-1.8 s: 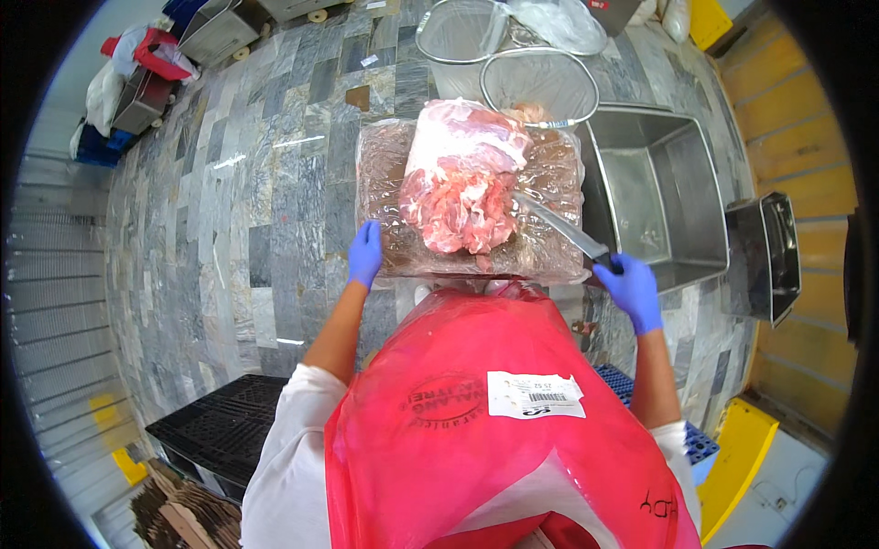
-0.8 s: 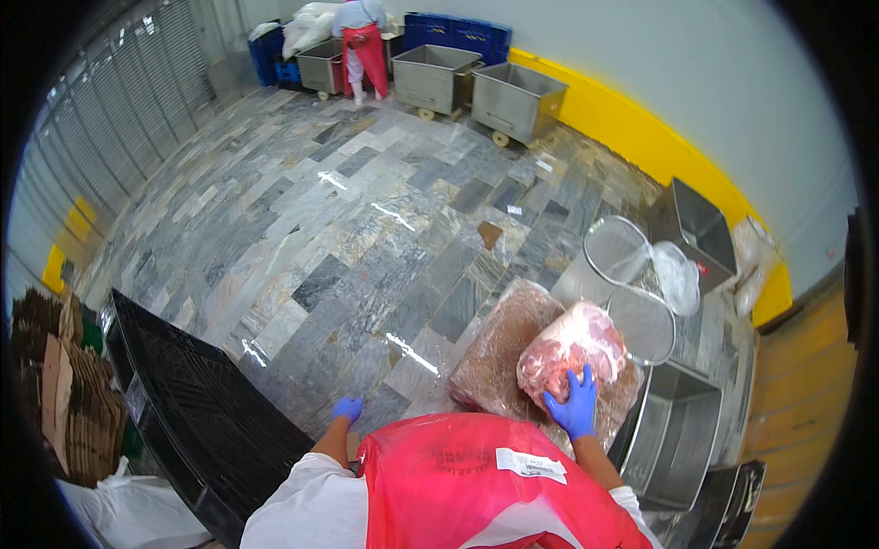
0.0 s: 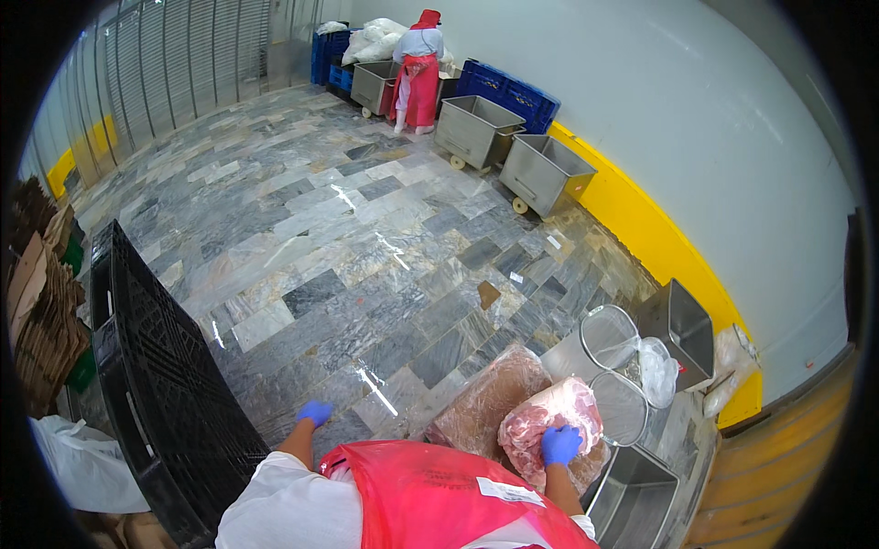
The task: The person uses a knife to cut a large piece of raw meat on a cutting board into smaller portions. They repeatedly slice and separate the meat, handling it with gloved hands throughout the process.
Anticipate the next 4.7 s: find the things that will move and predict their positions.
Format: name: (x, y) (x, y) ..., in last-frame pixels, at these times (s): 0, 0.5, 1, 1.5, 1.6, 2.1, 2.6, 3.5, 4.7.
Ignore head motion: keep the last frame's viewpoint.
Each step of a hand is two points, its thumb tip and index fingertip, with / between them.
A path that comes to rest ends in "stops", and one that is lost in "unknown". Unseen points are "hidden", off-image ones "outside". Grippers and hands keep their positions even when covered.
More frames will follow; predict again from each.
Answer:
trimmed slab of raw pork: (551, 428) (542, 425) (540, 422) (534, 420) (538, 423) (544, 425) stops
left hand: (331, 405)/(323, 409) (281, 410)/(274, 419) (279, 411)/(273, 403) (268, 391)/(260, 391) (272, 387)/(266, 393) (276, 402)/(273, 413) (277, 408)/(273, 419) (288, 413)/(279, 421) (296, 417)/(288, 427)
right hand: (554, 428)/(559, 433) (545, 421)/(550, 427) (542, 416)/(543, 420) (539, 416)/(542, 418) (542, 418)/(543, 420) (547, 421)/(550, 425) (550, 422)/(556, 427) stops

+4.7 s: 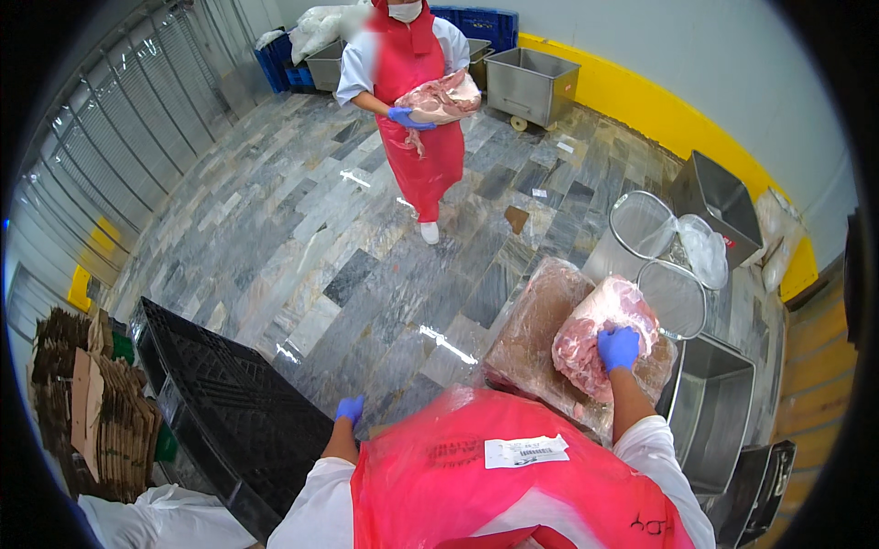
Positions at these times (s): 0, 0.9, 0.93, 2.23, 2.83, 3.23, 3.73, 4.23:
long knife with black handle: (657, 382) (657, 382) (657, 382) (657, 382) (640, 403) (640, 408) (647, 418) (665, 414)
trimmed slab of raw pork: (604, 336) (600, 340) (602, 341) (626, 342) stops
large raw pork leg with flap: (438, 99) (438, 99) (438, 99) (553, 294) (545, 298) (560, 296) stops
left hand: (362, 393)/(359, 406) (378, 396)/(373, 402) (379, 394)/(374, 401) (539, 301)/(534, 279) (551, 286)/(552, 266) (573, 314)/(575, 300) (589, 357)/(589, 336) (600, 380)/(580, 324)
right hand: (606, 331)/(611, 335) (598, 339)/(605, 346) (597, 339)/(605, 347) (622, 358)/(636, 339) (605, 428)/(622, 422) (603, 429)/(615, 429) (606, 459)/(612, 462) (626, 462)/(634, 463)

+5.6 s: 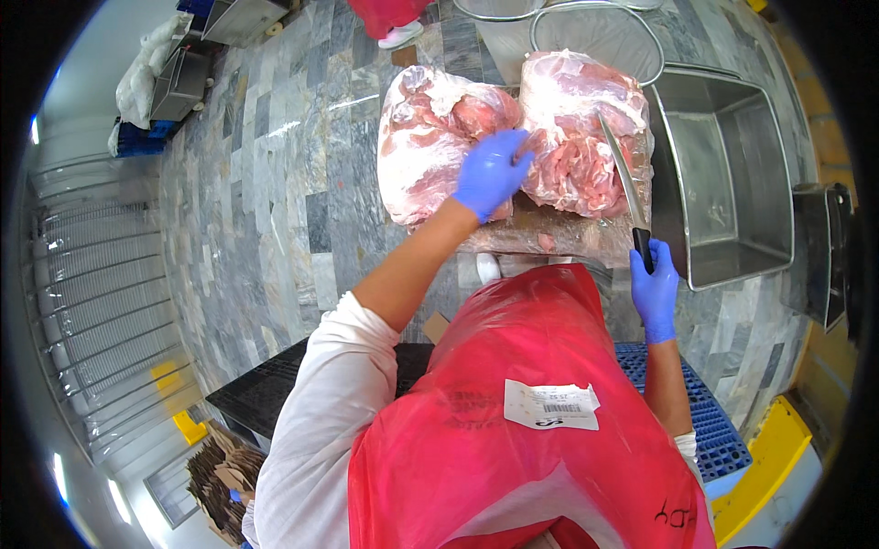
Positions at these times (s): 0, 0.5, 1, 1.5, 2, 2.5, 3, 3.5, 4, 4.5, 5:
long knife with black handle: (630, 192) (641, 225) (643, 225) (563, 229) (544, 198) (552, 204) (541, 218) (537, 191) (507, 188) (510, 206) (524, 221)
large raw pork leg with flap: (445, 144) (453, 151) (465, 185) (473, 201) stops
left hand: (527, 162)/(516, 125) (445, 88)/(427, 60) (443, 107)/(415, 101) (435, 139)/(408, 123) (439, 140)/(414, 121) (438, 140)/(413, 126) (434, 137)/(408, 133) (434, 136)/(411, 128) (436, 136)/(413, 131) (433, 138)/(411, 140) (425, 135)/(408, 139)
right hand: (634, 252)/(649, 241) (641, 278)/(649, 268) (646, 283)/(654, 268) (611, 283)/(608, 241) (600, 219)/(586, 190) (591, 228)/(580, 200) (578, 273)/(575, 242) (594, 214)/(580, 188) (570, 199)/(554, 176) (563, 254)/(555, 221) (561, 286)/(558, 251)

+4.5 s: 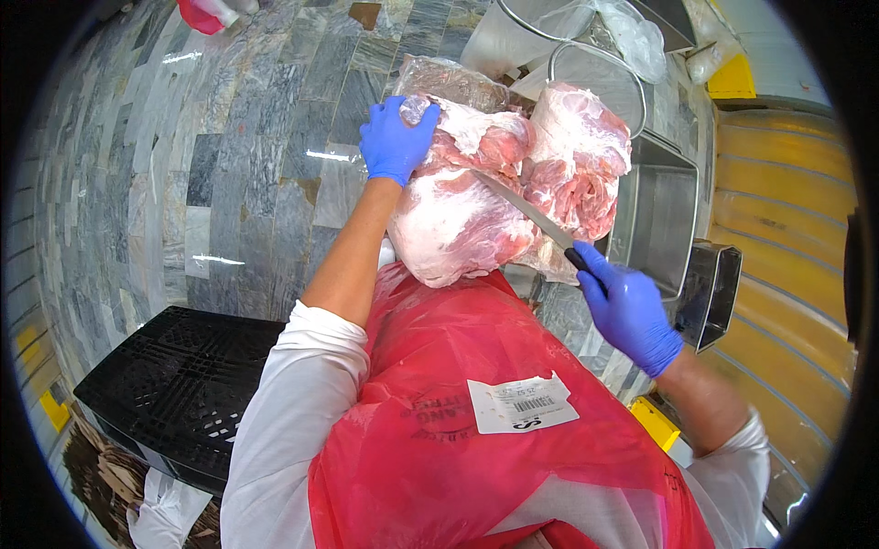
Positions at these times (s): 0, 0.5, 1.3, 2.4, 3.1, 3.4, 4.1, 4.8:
long knife with black handle: (540, 220) (507, 227) (541, 216) (532, 216) (543, 245) (543, 257) (556, 252) (581, 215)
large raw pork leg with flap: (460, 189) (453, 187) (461, 187) (460, 189) (453, 185) (442, 184) stops
left hand: (438, 110)/(400, 101) (424, 103)/(392, 99) (424, 108)/(389, 109) (455, 179)/(450, 151) (490, 117)/(484, 101) (491, 137)/(477, 102) (445, 109)/(428, 93) (456, 110)/(438, 96)
right hand: (584, 278)/(579, 247) (529, 296)/(537, 264) (585, 265)/(581, 236) (550, 282)/(553, 258) (560, 306)/(568, 279) (562, 315)/(570, 288) (570, 308)/(580, 281) (611, 251)/(601, 230)

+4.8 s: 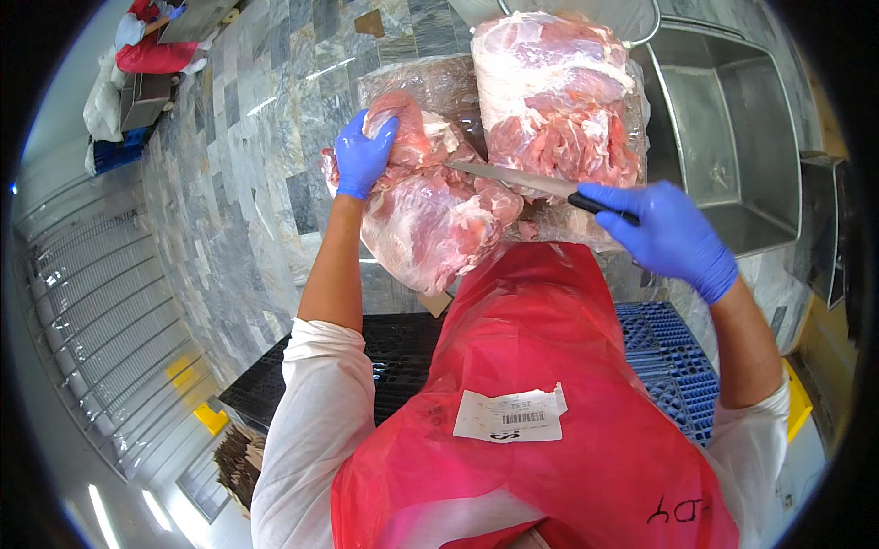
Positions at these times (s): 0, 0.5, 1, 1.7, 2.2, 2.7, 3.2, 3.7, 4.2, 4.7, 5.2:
long knife with black handle: (545, 184) (511, 189) (511, 213) (523, 202) (519, 163) (488, 178) (519, 187) (515, 186) (500, 215) (506, 174) (497, 203)
left hand: (396, 120)/(382, 112) (407, 119)/(392, 112) (398, 111)/(382, 112) (395, 111)/(380, 112) (408, 110)/(393, 107) (384, 118)/(370, 120) (384, 119)/(375, 113) (391, 121)/(381, 126) (373, 119)/(362, 116) (383, 115)/(371, 111) (378, 118)/(367, 122)
right hand: (604, 221)/(587, 193) (566, 229)/(554, 200) (553, 276)/(549, 240) (571, 262)/(569, 228) (574, 185)/(556, 161) (513, 231)/(515, 201) (580, 229)/(569, 200) (571, 226)/(561, 195) (544, 274)/(540, 236) (567, 201)/(550, 181) (538, 262)/(536, 223)

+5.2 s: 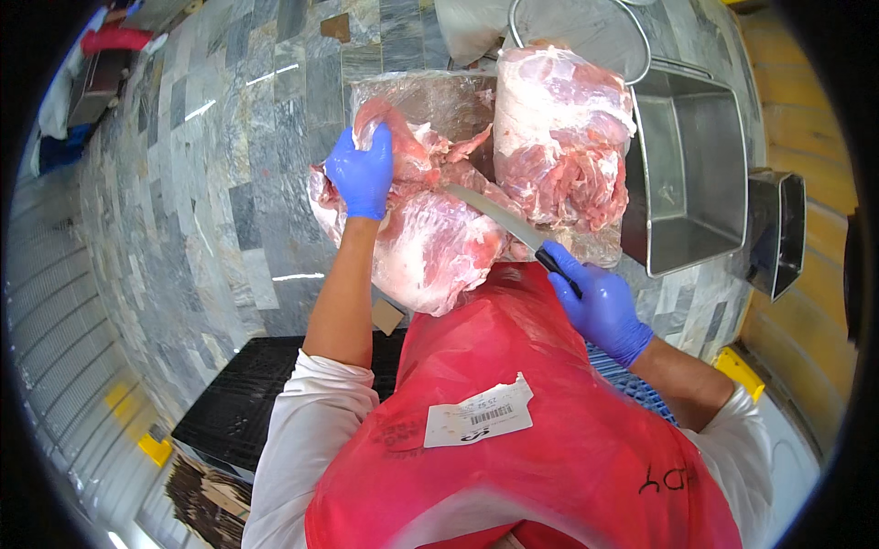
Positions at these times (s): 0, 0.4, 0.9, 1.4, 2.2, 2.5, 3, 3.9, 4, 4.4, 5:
long knife with black handle: (512, 224) (490, 214) (545, 181) (526, 188) (515, 215) (544, 200) (516, 208) (529, 155) (522, 167) (552, 209) (591, 220)
large raw pork leg with flap: (411, 211) (410, 215) (417, 212) (416, 209) (412, 209) (414, 211) (413, 212) (419, 209) (418, 212) (410, 210) (401, 190)
left hand: (382, 125)/(364, 128) (364, 125)/(348, 124) (384, 126)/(374, 120) (388, 128)/(373, 130) (374, 126)/(356, 123) (383, 125)/(366, 122) (383, 122)/(364, 134) (387, 122)/(372, 124) (384, 125)/(368, 130) (359, 124)/(338, 132) (305, 188)/(304, 198)
right hand: (553, 279)/(550, 244) (519, 282)/(523, 248) (600, 203)/(582, 186) (569, 228)/(558, 201) (543, 263)/(540, 234) (590, 235)/(577, 216) (554, 258)/(549, 227) (578, 164)/(560, 154) (572, 186)/(554, 170) (598, 266)/(593, 231) (618, 285)/(620, 252)

